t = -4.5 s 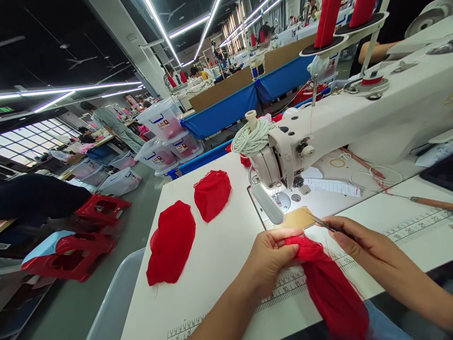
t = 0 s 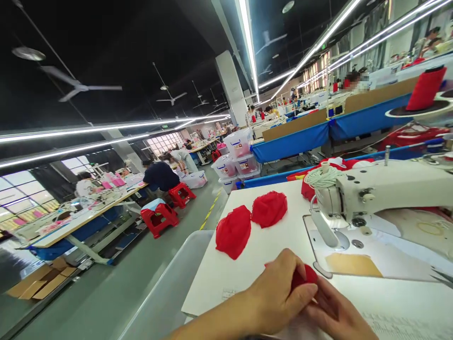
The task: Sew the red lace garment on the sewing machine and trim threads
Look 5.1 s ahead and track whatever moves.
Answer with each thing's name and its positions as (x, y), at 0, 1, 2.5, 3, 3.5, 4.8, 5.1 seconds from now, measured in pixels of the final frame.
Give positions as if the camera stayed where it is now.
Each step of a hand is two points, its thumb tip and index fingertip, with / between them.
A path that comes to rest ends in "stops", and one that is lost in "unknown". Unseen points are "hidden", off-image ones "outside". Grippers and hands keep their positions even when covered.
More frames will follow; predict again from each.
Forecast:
red lace fabric piece: (303, 278) (339, 325) (366, 291) (345, 298) (355, 319) (390, 313) (373, 301)
left hand: (301, 270)/(295, 270) (356, 313)/(321, 296) (363, 271)/(370, 271) (306, 274)/(308, 269) (353, 284)/(343, 253) (361, 261)/(363, 270) (337, 237)/(332, 241)

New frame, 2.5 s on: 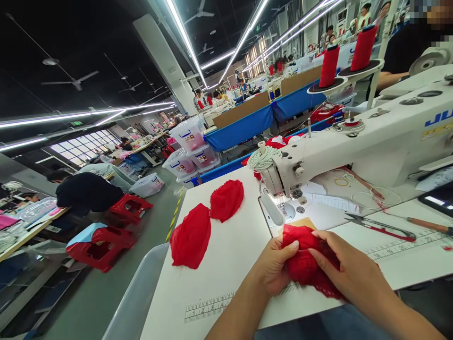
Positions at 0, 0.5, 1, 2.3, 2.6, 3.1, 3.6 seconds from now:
red lace fabric piece: (309, 259) (295, 272) (303, 293) (325, 273) (313, 267) (303, 239) (282, 232)
left hand: (304, 244)/(310, 239) (262, 265)/(264, 256) (298, 261)/(289, 230) (302, 234)/(305, 239) (283, 216)/(281, 221) (286, 224)/(292, 218) (273, 215)/(276, 211)
right hand: (310, 247)/(308, 240) (337, 260)/(346, 265) (298, 242)/(295, 245) (301, 216)/(297, 216) (314, 249)/(316, 244) (305, 212)/(300, 213) (305, 220)/(299, 220)

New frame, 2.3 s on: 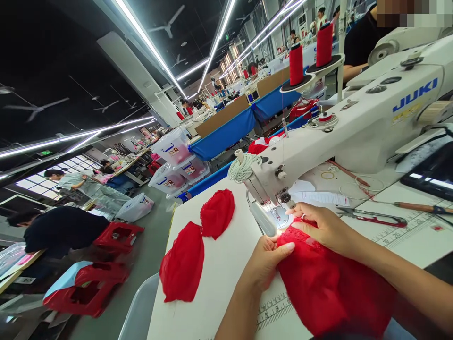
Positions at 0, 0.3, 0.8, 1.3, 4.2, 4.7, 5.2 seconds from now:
red lace fabric piece: (329, 283) (316, 278) (300, 248) (278, 242) (217, 213) stops
red lace fabric piece: (183, 263) (183, 263) (183, 263) (183, 263) (167, 276) (210, 276) (307, 307)
left hand: (297, 244)/(302, 248) (275, 227)/(274, 231) (280, 235)/(285, 225) (266, 225)/(268, 220) (136, 256)/(143, 258) (200, 271)/(207, 275) outside/(294, 286)
right hand: (294, 223)/(290, 222) (313, 257)/(314, 250) (296, 219)/(293, 219) (298, 228)/(292, 227) unknown

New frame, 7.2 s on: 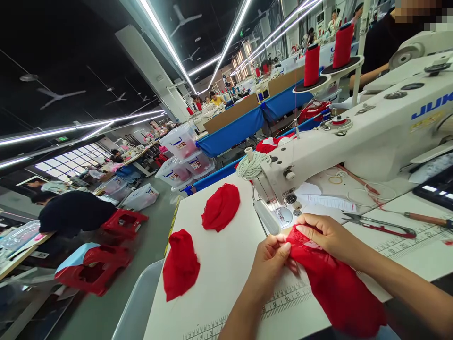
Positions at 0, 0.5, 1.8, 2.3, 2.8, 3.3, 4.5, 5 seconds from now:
red lace fabric piece: (333, 283) (322, 282) (299, 283) (299, 286) (299, 284) (293, 282) (220, 208) (220, 208)
red lace fabric piece: (180, 264) (180, 264) (180, 264) (180, 264) (180, 264) (180, 264) (180, 264) (170, 273)
left hand: (293, 241)/(291, 244) (272, 239)/(277, 247) (286, 235)/(283, 241) (294, 243)/(287, 242) (282, 234)/(271, 244) (275, 235)/(267, 244) (209, 190)/(209, 185) (181, 236)/(173, 244)
right hand: (295, 228)/(305, 239) (309, 268)/(305, 260) (298, 237)/(291, 241) (295, 241)/(292, 246) (298, 231)/(286, 232) (298, 233)/(287, 234) unknown

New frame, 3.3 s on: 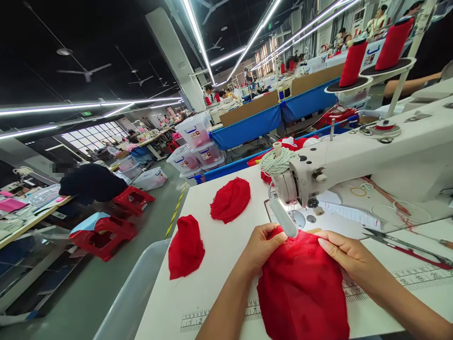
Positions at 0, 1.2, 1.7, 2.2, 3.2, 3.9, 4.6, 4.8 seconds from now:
red lace fabric piece: (303, 287) (231, 200) stops
red lace fabric piece: (186, 246) (186, 246) (175, 255) (214, 294) outside (328, 310) (323, 284) (323, 280)
left hand: (292, 236)/(280, 244) (223, 180)/(222, 176) (190, 220)/(182, 226) (218, 249)/(211, 261) (271, 294)/(249, 303) (284, 294)/(283, 299) (316, 267)/(301, 250) (307, 247)/(302, 240)

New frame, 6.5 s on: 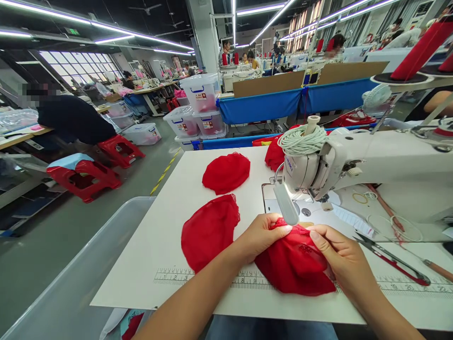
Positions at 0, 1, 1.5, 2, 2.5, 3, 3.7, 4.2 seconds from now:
thread snips with red handles: (393, 260) (393, 260) (393, 260) (393, 260) (393, 260) (393, 260) (393, 260) (384, 256)
red lace fabric piece: (296, 261) (313, 283) (293, 241) (288, 238) (281, 232) (282, 235) (329, 316) (299, 294)
left hand: (297, 229)/(286, 235) (308, 246)/(309, 252) (279, 220)/(275, 218) (269, 238)/(265, 224) (263, 215)/(265, 208) (285, 219)/(278, 212) (312, 287)/(291, 240) (301, 238)/(290, 237)
right hand: (310, 230)/(301, 233) (314, 227)/(294, 231) (321, 252)/(323, 255) (318, 258)/(315, 238) (313, 247)/(308, 245) (304, 235)/(298, 231) (316, 260)/(302, 254) (383, 259)/(380, 258)

